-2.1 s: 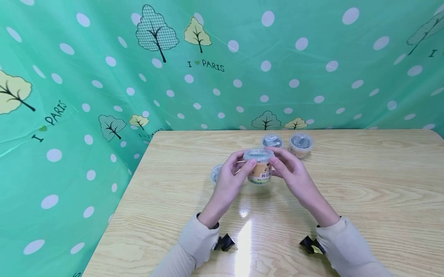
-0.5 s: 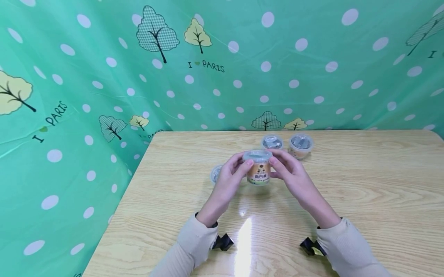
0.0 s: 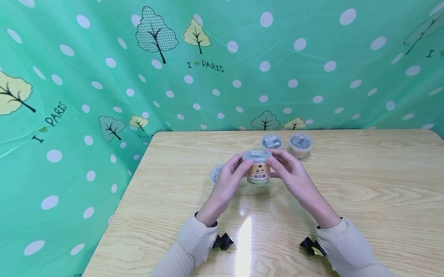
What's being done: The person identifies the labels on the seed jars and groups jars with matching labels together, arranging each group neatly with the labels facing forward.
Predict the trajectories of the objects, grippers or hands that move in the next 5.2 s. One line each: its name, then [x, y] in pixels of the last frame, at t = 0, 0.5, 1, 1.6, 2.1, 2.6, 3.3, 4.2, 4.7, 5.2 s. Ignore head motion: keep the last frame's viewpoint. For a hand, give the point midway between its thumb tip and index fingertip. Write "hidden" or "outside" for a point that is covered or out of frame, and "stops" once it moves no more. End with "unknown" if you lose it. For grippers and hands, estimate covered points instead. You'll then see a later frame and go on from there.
seed jar with orange label: [257, 167] [253, 165] [241, 158] [233, 152] [230, 151] [227, 149] stops
left hand: [249, 157] [243, 155] [232, 149] [224, 143] [220, 141] [218, 141] [217, 143] [218, 147] [212, 139] [219, 131]
right hand: [265, 155] [261, 153] [248, 147] [239, 142] [234, 142] [232, 140] [229, 144] [229, 147] [232, 141] [244, 137]

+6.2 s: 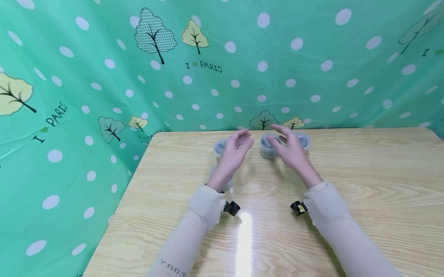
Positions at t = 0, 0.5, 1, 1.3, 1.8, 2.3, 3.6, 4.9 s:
seed jar with blue label: [269, 146] [269, 146] [271, 146] [270, 146] [267, 146] [267, 146] [263, 146] [260, 156]
left hand: [249, 134] [257, 137] [260, 140] [261, 140] [259, 141] [258, 142] [255, 138] [250, 146]
right hand: [268, 130] [273, 133] [273, 135] [272, 137] [270, 140] [271, 141] [268, 136] [267, 144]

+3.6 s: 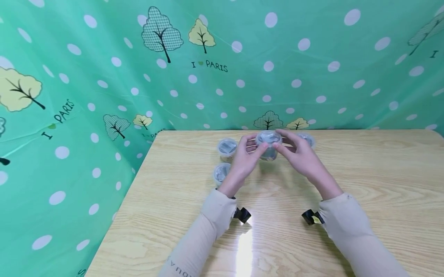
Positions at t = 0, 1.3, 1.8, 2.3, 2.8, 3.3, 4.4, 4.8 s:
seed jar with blue label: [268, 145] [265, 156] stops
left hand: [260, 138] [255, 145] [255, 147] stops
right hand: [273, 136] [272, 144] stops

